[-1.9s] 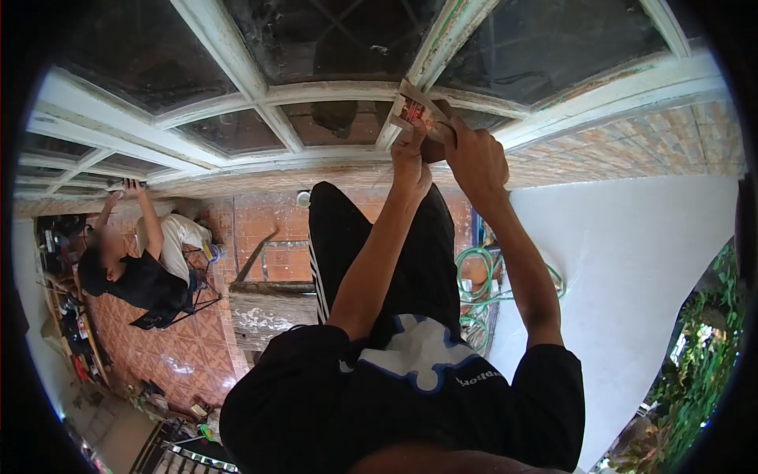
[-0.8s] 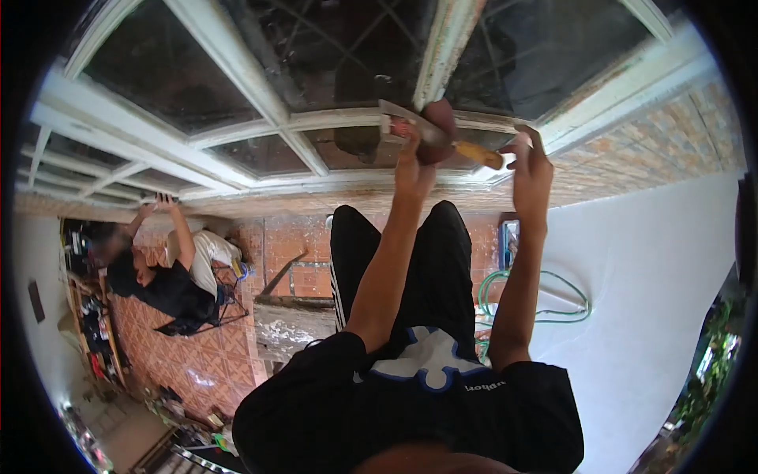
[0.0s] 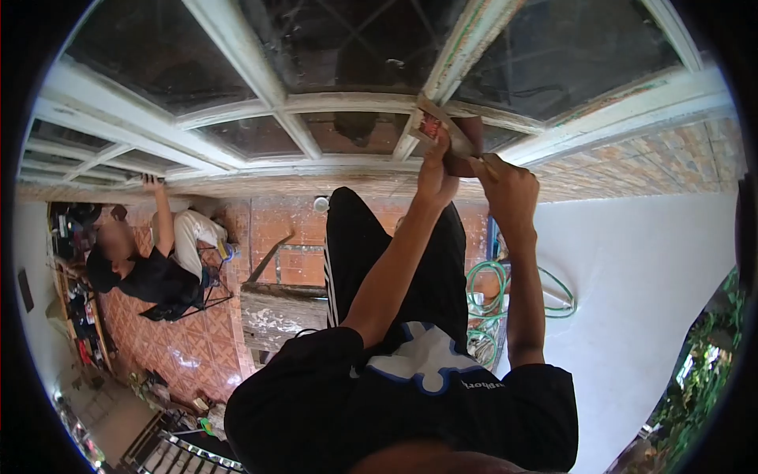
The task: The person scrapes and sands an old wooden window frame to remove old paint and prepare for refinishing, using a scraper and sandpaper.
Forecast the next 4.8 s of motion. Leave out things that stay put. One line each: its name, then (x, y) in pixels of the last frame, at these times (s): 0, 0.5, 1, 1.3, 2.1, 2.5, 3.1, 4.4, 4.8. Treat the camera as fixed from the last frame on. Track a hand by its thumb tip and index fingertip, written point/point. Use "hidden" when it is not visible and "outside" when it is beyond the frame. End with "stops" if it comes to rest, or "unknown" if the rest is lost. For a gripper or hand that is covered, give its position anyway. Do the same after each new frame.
left hand: (439, 134)/(451, 123) (436, 133)/(446, 120) (424, 128)/(437, 116) (434, 131)/(451, 121) (432, 132)/(444, 119) (435, 132)/(446, 117) (433, 132)/(447, 120) stops
right hand: (478, 160)/(488, 164) (581, 188)/(557, 150) (550, 175)/(531, 158) (492, 187)/(493, 186) (584, 182)/(566, 142) (580, 183)/(554, 147) (613, 222)/(602, 183) (551, 184)/(549, 149) (584, 197)/(569, 160)

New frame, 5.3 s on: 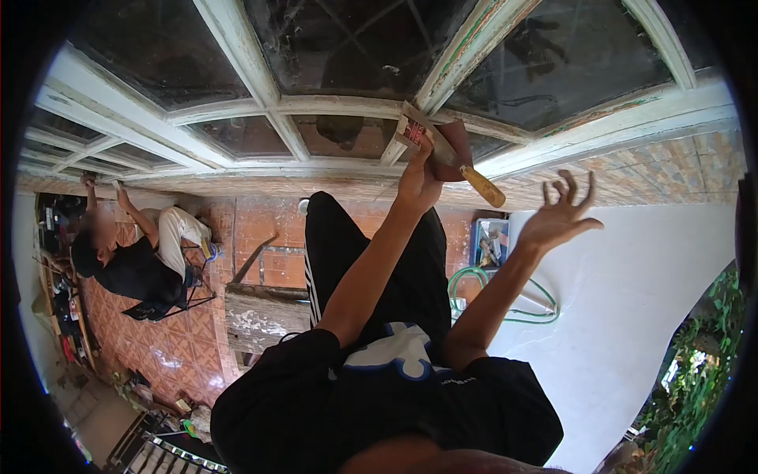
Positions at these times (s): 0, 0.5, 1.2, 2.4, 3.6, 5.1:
right hand: (586, 209)/(570, 162) (582, 215)/(563, 177) (592, 215)/(570, 162) (562, 189)/(543, 148) (609, 216)/(590, 171) (602, 221)/(589, 169)

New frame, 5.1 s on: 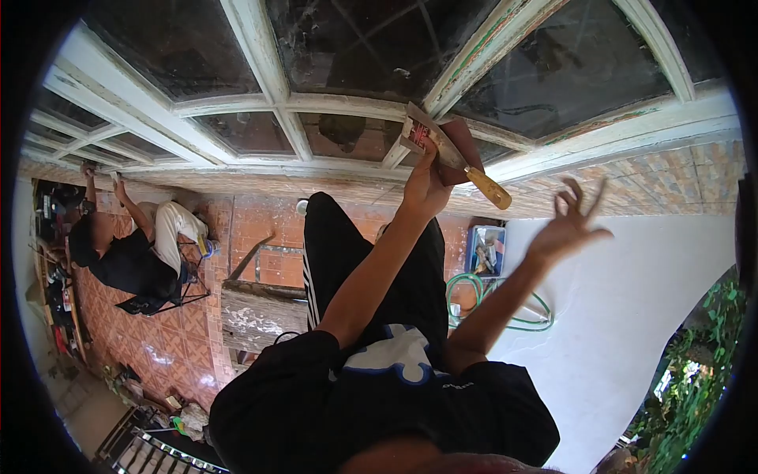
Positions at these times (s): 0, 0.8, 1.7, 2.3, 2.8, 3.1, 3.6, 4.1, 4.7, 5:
metal scraper with yellow wooden handle: (452, 155) (440, 153) (446, 162) (448, 163) (429, 155) (445, 162) (449, 164) (446, 165) stops
folded reddish-brown sandpaper: (461, 147) (449, 142) (452, 154) (453, 156) (438, 146) (451, 154) (457, 157) (455, 157) (453, 159) (450, 150)
left hand: (427, 143)/(440, 135) (413, 136)/(432, 127) (420, 148)/(432, 142) (421, 148)/(432, 144) (409, 142)/(424, 137) (416, 148)/(429, 143) (420, 151)/(432, 147) (420, 150)/(435, 145) (420, 154)/(435, 151) (413, 143)/(426, 138)
right hand: (600, 226)/(589, 177) (557, 179)/(528, 141) (564, 190)/(536, 152) (605, 225)/(583, 179) (551, 180)/(532, 144) (600, 217)/(578, 166) (597, 208)/(579, 161) (581, 198)/(561, 155) (474, 197)/(477, 184) (472, 191)/(472, 184)

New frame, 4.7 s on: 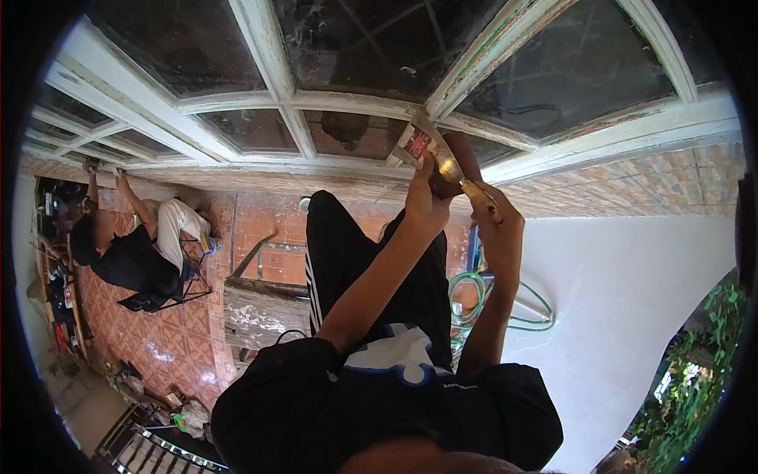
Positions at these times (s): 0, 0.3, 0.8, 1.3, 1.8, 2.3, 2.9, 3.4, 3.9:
folded reddish-brown sandpaper: (458, 158) (455, 149) (459, 145) (461, 146) (457, 148) (453, 145) (451, 141) (451, 140) (457, 150)
left hand: (425, 152)/(440, 150) (418, 142)/(431, 136) (422, 142)/(433, 136) (423, 142)/(433, 135) (418, 144)/(428, 137) (417, 144)/(428, 136) (412, 145)/(425, 137) (412, 144)/(423, 134) (422, 142)/(424, 134)
right hand: (479, 195)/(482, 183) (477, 190)/(477, 182) (572, 180)/(532, 140) (570, 189)/(545, 150) (571, 195)/(537, 155) (562, 193)/(534, 156) (549, 191)/(520, 154) (508, 189)/(498, 174) (490, 192)/(480, 186)

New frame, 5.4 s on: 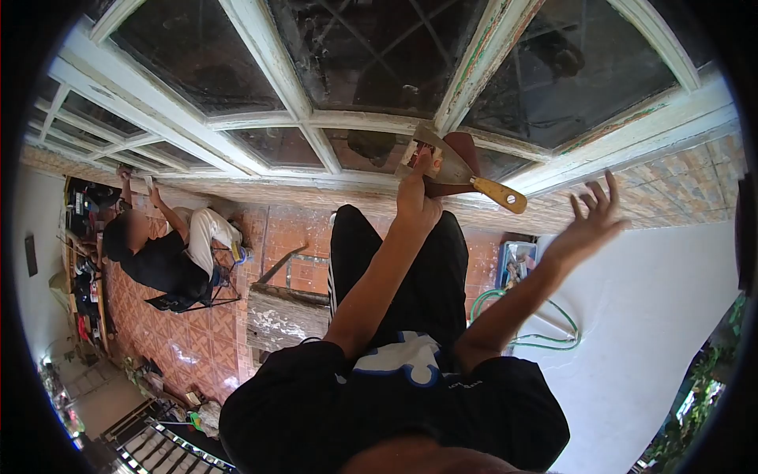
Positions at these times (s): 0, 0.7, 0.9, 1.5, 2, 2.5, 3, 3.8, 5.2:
metal scraper with yellow wooden handle: (457, 171) (458, 170) (467, 191) (487, 227) (476, 219) (455, 180) (457, 174) (456, 170) (461, 164)
folded reddish-brown sandpaper: (461, 156) (464, 156) (475, 179) (496, 215) (485, 208) (465, 164) (464, 158) (465, 153) (466, 145)
left hand: (422, 152)/(423, 147) (426, 154)/(429, 148) (437, 167)/(440, 162) (462, 196)/(468, 192) (449, 192)/(453, 186) (425, 157)/(434, 151) (427, 150)/(428, 142) stops
right hand: (614, 210)/(596, 171) (582, 179)/(550, 140) (553, 190)/(535, 168) (529, 238)/(522, 231) (521, 237)/(513, 237) (492, 206)/(493, 208) (591, 199)/(558, 175) (604, 190)/(566, 133) (610, 177)/(564, 129)

